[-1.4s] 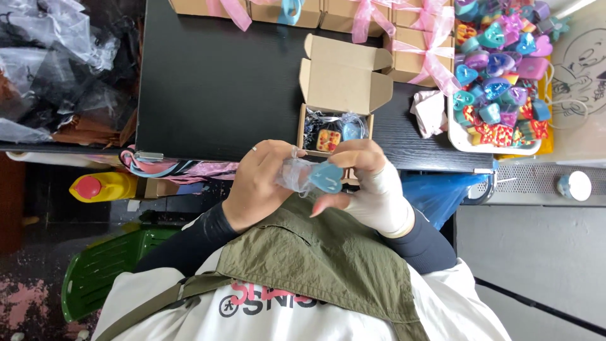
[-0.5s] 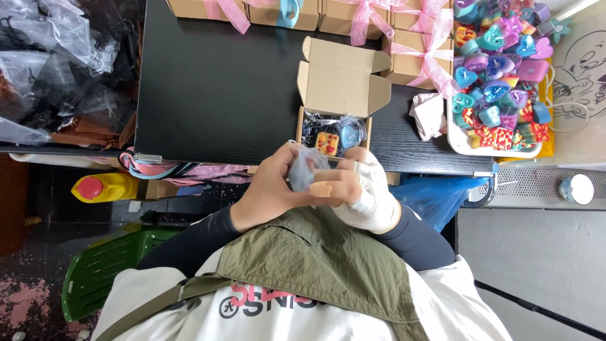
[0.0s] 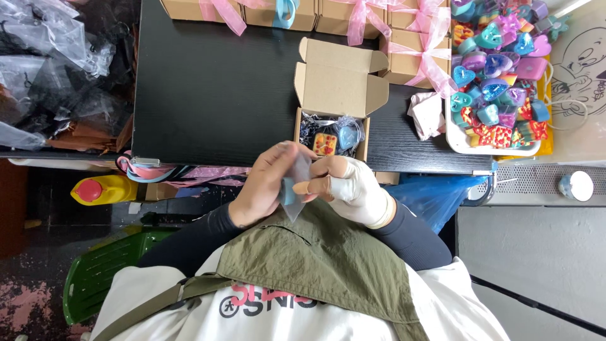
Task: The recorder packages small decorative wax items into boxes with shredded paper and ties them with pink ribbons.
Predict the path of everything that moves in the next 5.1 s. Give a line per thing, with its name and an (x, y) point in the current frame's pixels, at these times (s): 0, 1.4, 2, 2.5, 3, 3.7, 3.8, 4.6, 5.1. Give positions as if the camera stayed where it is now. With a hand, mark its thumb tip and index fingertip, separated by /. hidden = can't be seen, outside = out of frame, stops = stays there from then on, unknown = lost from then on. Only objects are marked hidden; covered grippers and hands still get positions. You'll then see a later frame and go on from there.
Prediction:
blue heart-shaped wax piece: (287, 193) (320, 131) (326, 125) (321, 123) hidden hidden hidden (314, 133) (304, 140)
sheer organza pouch: (295, 185) (336, 121) (336, 124) (333, 124) (339, 124) hidden hidden (318, 132) (308, 139)
small brown cardboard box: (332, 124) (332, 124) (332, 124) (332, 124) (332, 124) (332, 124) (332, 124) (340, 138) (332, 155)
left hand: (291, 147)/(311, 159) (321, 145)/(324, 111) (314, 135)/(318, 123) (321, 136)/(318, 112) (339, 104)/(340, 89) (337, 123)/(358, 98) (339, 126)/(362, 103) (327, 171)/(284, 86) (313, 165)/(306, 110)
right hand: (318, 186)/(300, 185) (332, 117)/(338, 95) (336, 126)/(347, 113) (339, 137)/(345, 112) (346, 159)/(348, 160) (334, 155)/(363, 108) (342, 150)/(373, 106) (383, 161)/(414, 93) (341, 214)/(421, 132)

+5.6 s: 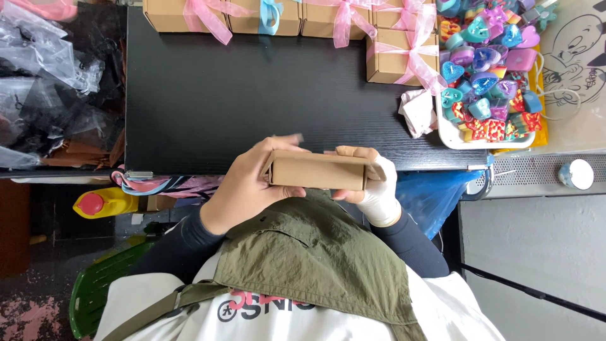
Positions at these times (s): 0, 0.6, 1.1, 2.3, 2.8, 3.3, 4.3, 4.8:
small brown cardboard box: (319, 171) (321, 165) (309, 157) (298, 108) stops
pink ribbon: hidden hidden hidden hidden hidden hidden (142, 182) (122, 182)
left hand: (305, 197)/(297, 153) (307, 193)/(268, 104) (294, 172)/(292, 154) (138, 180)/(124, 184) (134, 180)/(125, 185) (124, 183)/(119, 188) (136, 181)/(121, 186) (94, 166)/(89, 179)
right hand: (339, 203)/(343, 154) (335, 180)/(390, 110) (323, 177)/(332, 152) (289, 160)/(295, 120) (290, 158)/(296, 120) stops

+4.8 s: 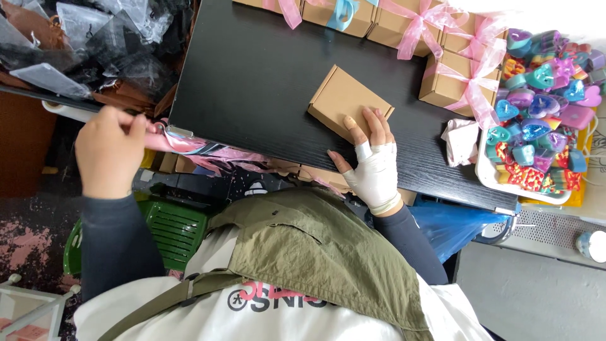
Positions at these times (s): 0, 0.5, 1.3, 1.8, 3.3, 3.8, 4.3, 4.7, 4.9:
small brown cardboard box: (350, 104) (350, 104) (350, 104) (350, 104) (350, 104) (350, 104) (349, 122) (336, 132) (352, 169)
pink ribbon: (161, 141) (205, 158) (373, 181) (361, 156) (330, 183) (312, 169) (345, 173) (351, 186) (354, 194)
left hand: (140, 119)/(131, 131) (292, 210)/(284, 202) (282, 171)/(280, 153) (267, 124)/(245, 129) (298, 189)/(295, 164) (267, 163)/(275, 169) (330, 163)/(341, 138) (334, 146)/(329, 124) (346, 181)/(346, 132)
right hand: (332, 153)/(348, 118) (326, 204)/(325, 145) (475, 205)/(470, 177) (500, 199)/(512, 164) (376, 204)/(369, 198) (355, 149)/(389, 91) (353, 164)/(391, 124) (345, 196)/(394, 147) (401, 164)/(373, 129)

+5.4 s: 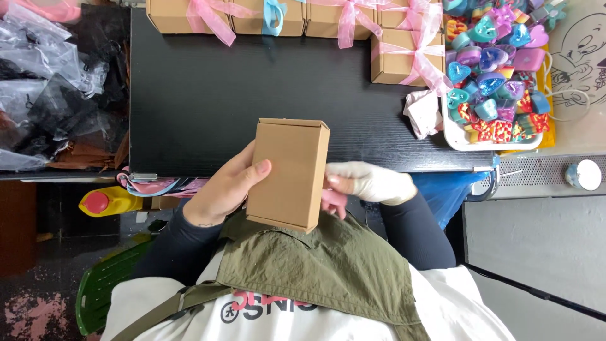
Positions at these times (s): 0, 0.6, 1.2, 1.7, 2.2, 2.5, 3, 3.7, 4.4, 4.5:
small brown cardboard box: (288, 174) (282, 170) (291, 145) (293, 141) (288, 138) (288, 138) (293, 143) stops
pink ribbon: (333, 200) (322, 194) (348, 148) (359, 140) (354, 133) (273, 151) (342, 142) (361, 141) (364, 147) (365, 150)
left hand: (269, 161)/(284, 133) (257, 150)/(283, 128) (283, 139)/(258, 102) (286, 147)/(251, 93) (259, 140)/(266, 83) (363, 179)/(388, 135) (311, 193)/(332, 114) (304, 188)/(340, 142) (305, 189)/(329, 144) (306, 189)/(327, 142)
right hand: (331, 179)/(310, 186) (309, 196)/(296, 198) (366, 154)/(361, 119) (405, 136)/(406, 110) (388, 136)/(393, 114) (327, 166)/(325, 147) (381, 122)/(357, 111) (403, 118)/(382, 118) (421, 136)/(416, 109) (427, 152)/(437, 110)

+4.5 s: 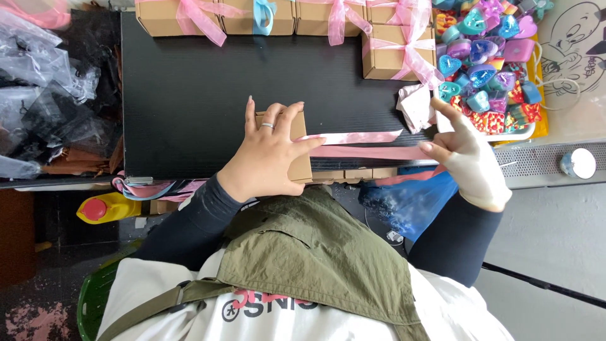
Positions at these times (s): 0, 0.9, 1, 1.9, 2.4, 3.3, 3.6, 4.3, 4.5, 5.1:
small brown cardboard box: (287, 148) (291, 139) (295, 144) (314, 153) (323, 160) (341, 169) (348, 172) (400, 153) (387, 160) (305, 170)
pink ribbon: (360, 151) (280, 211) (310, 194) (305, 163) (315, 166) (297, 164) (310, 173) (369, 161) (369, 160) (311, 174)
left hand: (302, 191)/(322, 144) (318, 141)/(329, 110) (315, 144)/(315, 103) (292, 155)/(296, 115) (309, 155)/(303, 122) (275, 153)/(287, 128) (273, 182)/(286, 178) (325, 179)/(334, 183) (310, 188)/(324, 185) (297, 174)/(286, 130)
right hand: (421, 150)/(430, 108) (292, 186)/(283, 175) (317, 122)/(319, 105) (340, 144)/(334, 101) (340, 168)/(355, 137) (371, 167)/(391, 128) (382, 162)/(379, 126) (360, 153)/(354, 123) (382, 146)/(362, 111) (330, 166)/(362, 117)

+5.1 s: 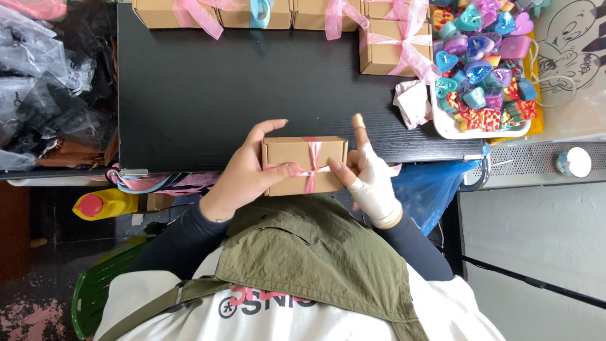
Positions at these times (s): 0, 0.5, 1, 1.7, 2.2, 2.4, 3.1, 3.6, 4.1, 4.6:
small brown cardboard box: (305, 166) (298, 158) (304, 140) (297, 138) (302, 141) (306, 141) (313, 146) (313, 134) (316, 135) (319, 138)
pink ribbon: (312, 170) (306, 163) (314, 137) (321, 140) (305, 130) (309, 125) (315, 127) (313, 117) (314, 115) (322, 129)
left hand: (297, 169)/(286, 126) (291, 159)/(278, 112) (295, 132)/(273, 88) (324, 177)/(328, 156) (279, 107)/(272, 84) (309, 137)/(304, 125) (317, 148)/(301, 141) (311, 126)/(304, 132) (314, 133)/(309, 133) (316, 132)/(314, 132)
right hand: (330, 162)/(363, 113) (324, 166)/(340, 112) (331, 135)/(325, 106) (328, 131)/(324, 101) (327, 131)/(321, 107) (329, 132)/(322, 107) (327, 106)/(323, 74) (329, 141)/(332, 131) (319, 146)/(323, 123) (342, 151)/(352, 123)

